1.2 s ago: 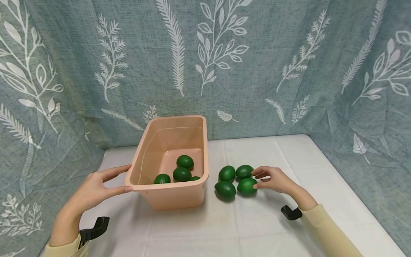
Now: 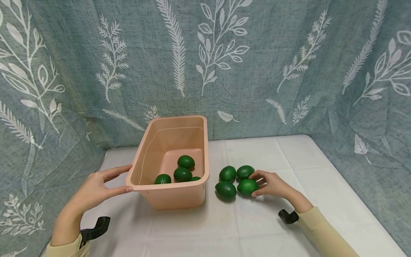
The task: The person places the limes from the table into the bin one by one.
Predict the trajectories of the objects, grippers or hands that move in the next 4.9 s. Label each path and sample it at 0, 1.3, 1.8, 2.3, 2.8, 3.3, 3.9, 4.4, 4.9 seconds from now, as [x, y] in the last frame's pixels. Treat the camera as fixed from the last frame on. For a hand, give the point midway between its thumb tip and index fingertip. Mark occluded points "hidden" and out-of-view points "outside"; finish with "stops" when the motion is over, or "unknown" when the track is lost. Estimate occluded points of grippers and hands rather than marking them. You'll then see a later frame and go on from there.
green lime: [248, 187] [249, 164] [240, 151] [229, 143] [215, 136] [194, 135] [170, 155] stops
right hand: [240, 185] [243, 163] [234, 149] [222, 141] [209, 135] [188, 133] [177, 131] [201, 131] [221, 140]

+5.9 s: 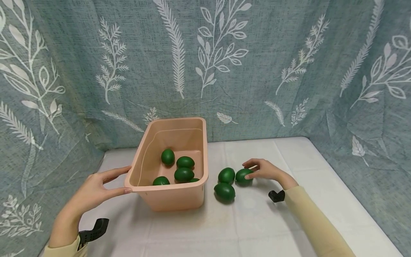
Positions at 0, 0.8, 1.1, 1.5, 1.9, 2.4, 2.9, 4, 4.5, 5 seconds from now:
green lime: [244, 176] [247, 168] [246, 161] [245, 150] [239, 140] [218, 131] [195, 133] hidden hidden hidden
right hand: [235, 169] [237, 164] [237, 157] [237, 146] [231, 136] [210, 128] [187, 130] [190, 136] [211, 150] [218, 169]

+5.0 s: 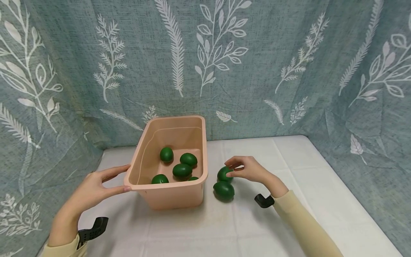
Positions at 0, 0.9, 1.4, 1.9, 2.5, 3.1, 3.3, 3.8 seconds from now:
green lime: [223, 190] [223, 190] [224, 191] [228, 185] [235, 163] [227, 142] [221, 139] [201, 135]
right hand: [217, 168] [218, 188] [218, 188] [222, 182] [228, 161] [221, 140] [214, 136] [195, 134]

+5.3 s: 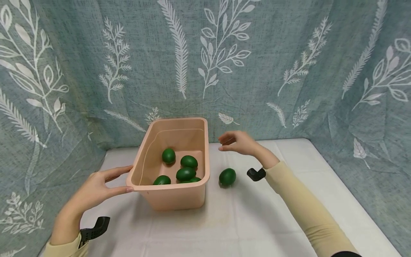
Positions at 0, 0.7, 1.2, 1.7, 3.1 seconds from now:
green lime: [227, 177] [227, 177] [227, 178] [227, 177] [220, 133]
right hand: [210, 144] [220, 167] [219, 174] [218, 173] [211, 131]

